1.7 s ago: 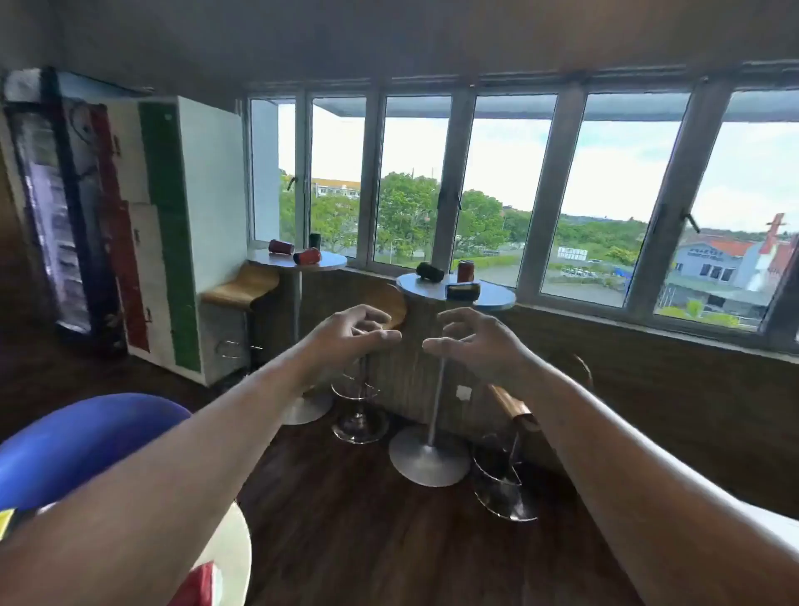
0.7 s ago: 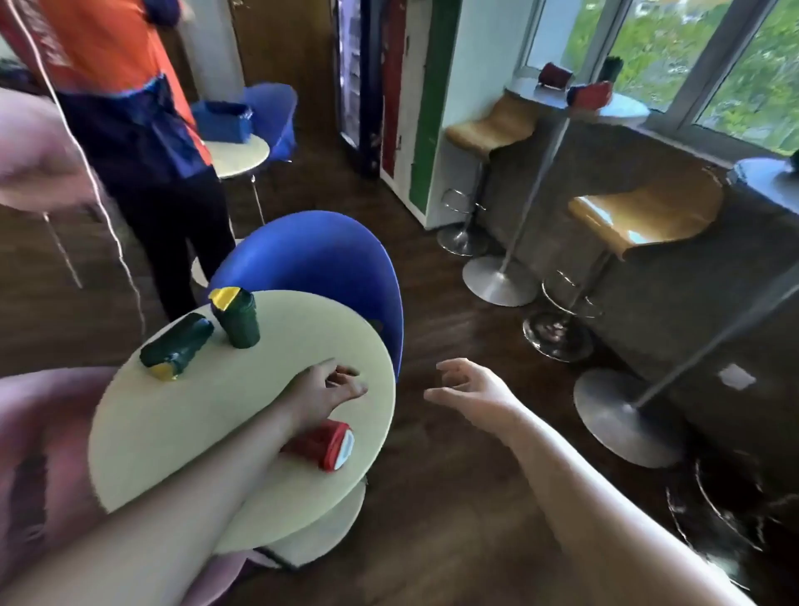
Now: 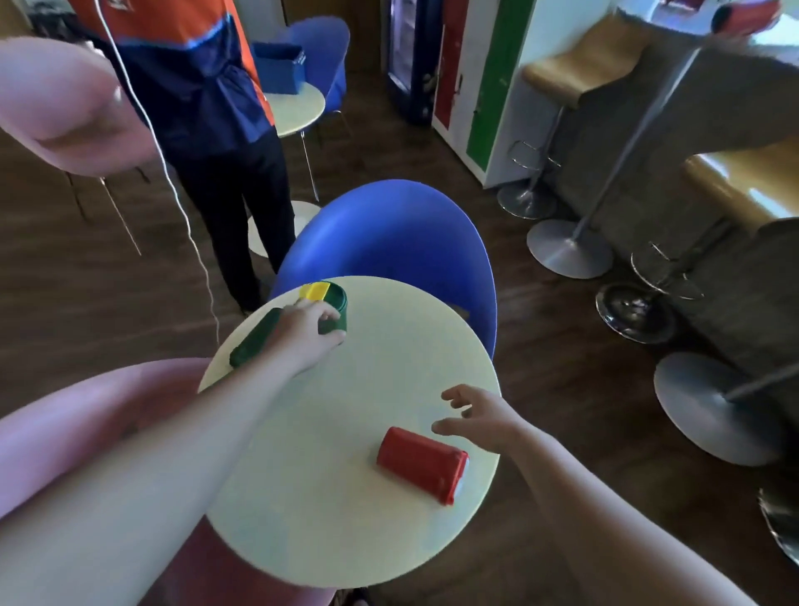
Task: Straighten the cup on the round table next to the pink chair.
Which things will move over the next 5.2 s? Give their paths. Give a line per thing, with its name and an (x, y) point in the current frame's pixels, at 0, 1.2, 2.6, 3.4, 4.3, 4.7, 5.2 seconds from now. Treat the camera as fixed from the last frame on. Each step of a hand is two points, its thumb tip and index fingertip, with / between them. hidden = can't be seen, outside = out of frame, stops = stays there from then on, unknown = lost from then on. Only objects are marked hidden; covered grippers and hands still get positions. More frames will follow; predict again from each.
green cup with yellow lid flap: (327, 309) (350, 347) (346, 346) (347, 340) (341, 337) stops
green cup with yellow lid flap: (255, 340) (255, 340) (255, 340) (255, 340) (264, 338) (267, 368) (336, 387)
red cup with white lid flap: (423, 464) (413, 459) (393, 365) (375, 348) (355, 349) (363, 353) (382, 357)
left hand: (344, 336)/(338, 322) (343, 366)/(354, 316) (343, 370)/(350, 314) (347, 361)/(350, 306) (275, 361)/(240, 353) (280, 379)/(237, 350) (357, 408)/(319, 366)
right hand: (432, 430)/(441, 398) (426, 483)/(434, 445) (416, 397)/(393, 334) (372, 369)/(401, 329) (366, 373)/(403, 335) (374, 376)/(407, 340) (381, 373)/(404, 331)

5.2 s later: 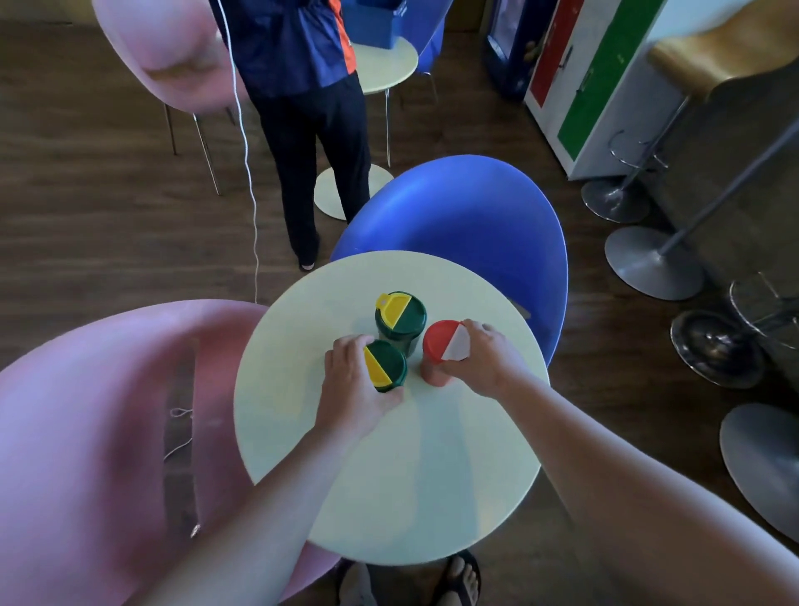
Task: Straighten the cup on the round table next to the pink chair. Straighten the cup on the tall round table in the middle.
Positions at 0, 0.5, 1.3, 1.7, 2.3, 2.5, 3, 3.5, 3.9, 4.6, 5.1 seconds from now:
green cup with yellow lid flap: (385, 367) (412, 366) (405, 365) (401, 366) (406, 384) hidden hidden hidden hidden hidden hidden
red cup with white lid flap: (443, 351) (463, 352) (453, 347) (454, 348) (505, 361) (505, 361) hidden hidden hidden hidden hidden
left hand: (402, 394)/(371, 342) (430, 393)/(393, 340) (418, 387)/(385, 343) (415, 388)/(382, 339) (525, 306)/(510, 284) (681, 341)/(665, 318) outside outside outside outside outside
right hand: (433, 364)/(464, 323) (452, 362)/(463, 315) (459, 343)/(451, 305) (457, 344)/(456, 303) (557, 347)/(588, 301) (683, 386)/(735, 342) outside outside outside outside outside

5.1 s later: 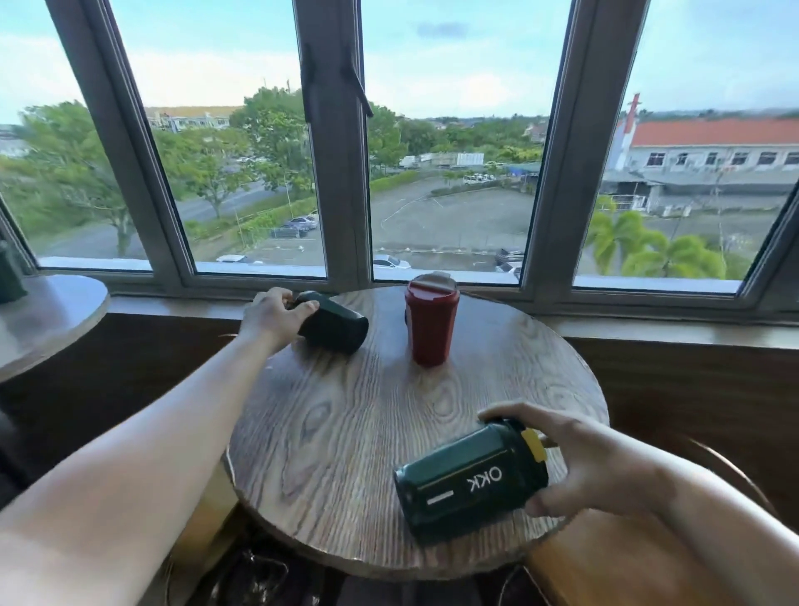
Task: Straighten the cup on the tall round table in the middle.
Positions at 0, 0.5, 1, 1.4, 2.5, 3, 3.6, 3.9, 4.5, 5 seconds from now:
green OKK cup with yellow lid flap: (471, 480) (468, 474) (431, 367) (425, 376) stops
green cup with yellow lid flap: (331, 324) (334, 324) (331, 322) (333, 321) (380, 331) (381, 317) (382, 313) (386, 311) stops
green cup with yellow lid flap: hidden hidden hidden hidden hidden hidden (443, 320) (440, 301) (464, 298) (476, 296)
left hand: (314, 303)/(291, 299) (323, 301)/(300, 305) (322, 303)/(293, 304) (326, 306)/(298, 301) (378, 301)/(385, 296) (379, 302)/(388, 289) (380, 304)/(393, 287) (386, 300)/(393, 287) stops
right hand: (536, 503)/(482, 417) (534, 499)/(481, 413) (439, 372)/(428, 300) (424, 381)/(423, 317) (465, 274)/(462, 257) (420, 266)/(437, 275) (418, 280)/(413, 275) (417, 283)/(415, 289) (434, 275)/(447, 283) (452, 312)/(429, 289)

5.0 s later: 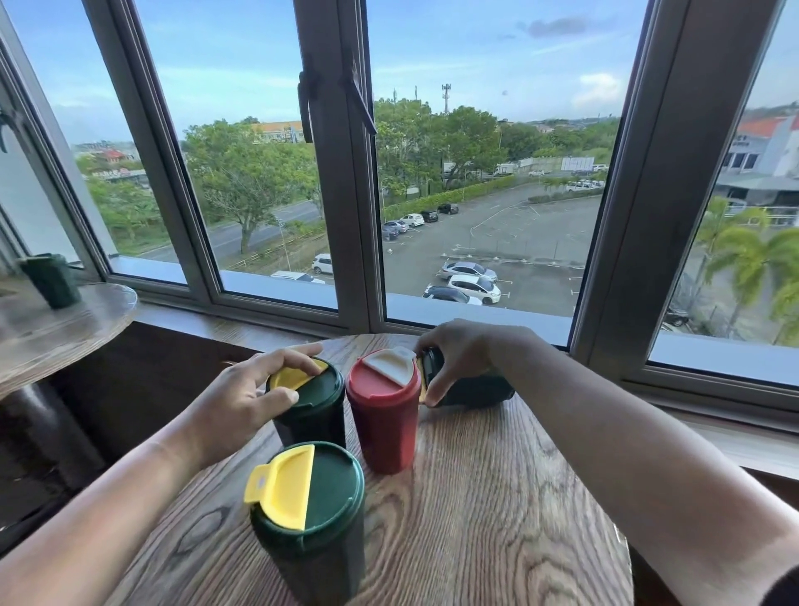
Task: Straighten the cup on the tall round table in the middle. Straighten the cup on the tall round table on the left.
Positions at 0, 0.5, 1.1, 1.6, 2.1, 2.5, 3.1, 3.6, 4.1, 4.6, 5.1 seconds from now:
green OKK cup with yellow lid flap: (310, 522) (310, 522) (310, 522) (310, 522) (310, 522) (315, 531) (328, 521) (329, 508) (330, 513) (330, 513) hidden
green cup with yellow lid flap: (307, 402) (309, 402) (308, 401) (305, 405) (300, 431) (303, 413) (303, 413) (303, 413) (303, 413) (303, 413) hidden
green cup with yellow lid flap: (468, 380) (487, 388) (496, 393) (479, 448) (407, 490) (404, 497) (417, 500) (417, 500) (417, 500) hidden hidden
red cup with white lid flap: (383, 410) (383, 410) (383, 410) (383, 410) (383, 410) (383, 410) (380, 392) (384, 392) (387, 391) hidden hidden
left hand: (294, 396)/(320, 372) (294, 397)/(322, 373) (313, 377)/(325, 365) (301, 381)/(308, 370) (295, 385)/(308, 374) (265, 540)/(284, 472) (337, 564)/(300, 505) (353, 541)/(305, 478) (234, 382)/(236, 346) outside outside
right hand: (423, 402)/(413, 357) (471, 389)/(484, 326) (494, 356)/(469, 341) (481, 385)/(499, 396) (417, 425)/(449, 434) (413, 434)/(450, 438) (388, 371)/(387, 362) (387, 370)/(375, 362) (326, 338)/(335, 314) (49, 340)/(81, 293) outside

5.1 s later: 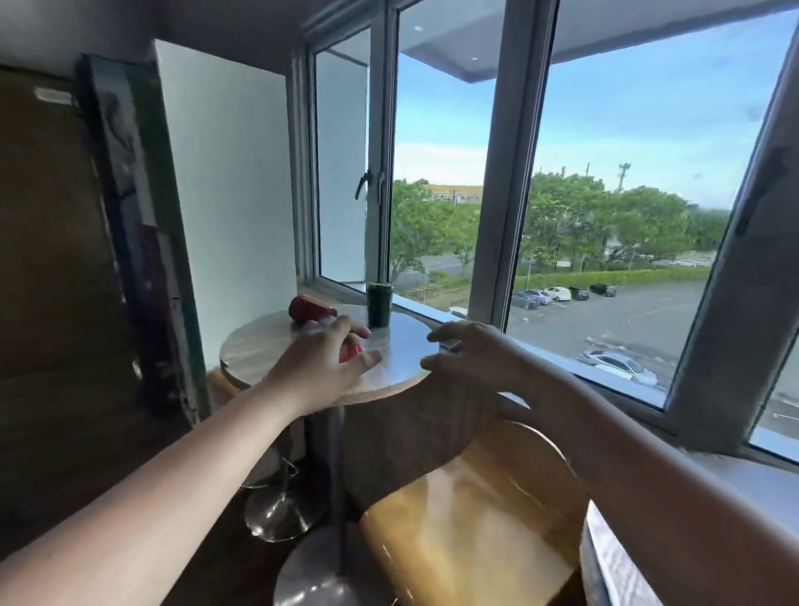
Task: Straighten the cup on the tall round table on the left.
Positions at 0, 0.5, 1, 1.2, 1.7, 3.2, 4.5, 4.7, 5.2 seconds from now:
red OKK cup with white lid flap: (350, 352) (350, 352) (350, 352) (328, 360) (331, 367) (344, 329) stops
red cup with white lid flap: (312, 311) (312, 311) (312, 311) (312, 312) (321, 320) (323, 310) (329, 324) stops
left hand: (378, 352)/(368, 338) (326, 327)/(319, 319) (308, 311)/(304, 304) (301, 313)/(301, 296) (293, 315)/(312, 293) (309, 299)/(318, 280) (320, 300)/(329, 288) stops
right hand: (421, 362)/(426, 337) (374, 334)/(379, 321) (346, 354)/(340, 326) (349, 360)/(333, 330) (348, 360)/(333, 333) (331, 316)/(349, 294) (317, 311)/(343, 309) (331, 275)/(357, 281) (360, 285)/(382, 291)

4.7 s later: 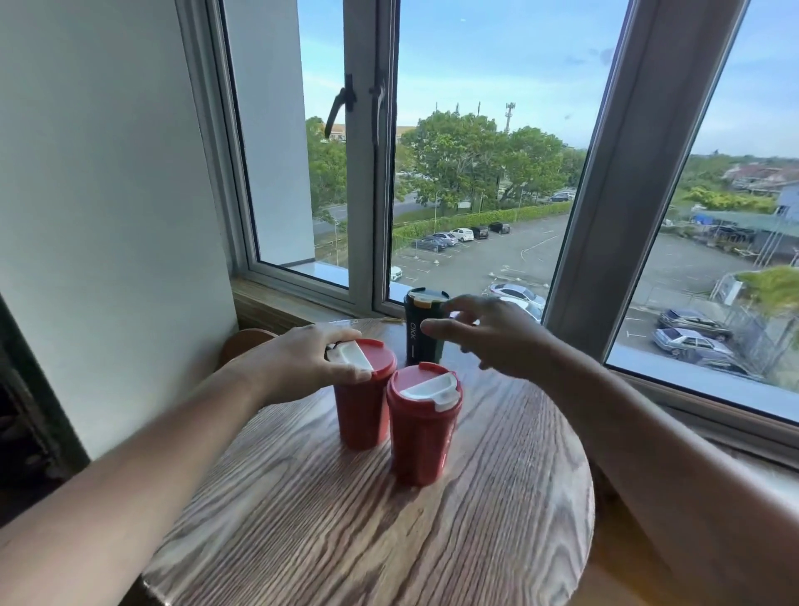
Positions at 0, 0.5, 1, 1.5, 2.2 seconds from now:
green cup with yellow lid flap: (424, 325) (427, 329) (428, 331) (429, 330) (414, 345)
right hand: (420, 329)/(437, 315) (400, 302)/(434, 306) (418, 314)/(428, 296) (428, 322)/(421, 284) (422, 351)/(401, 320)

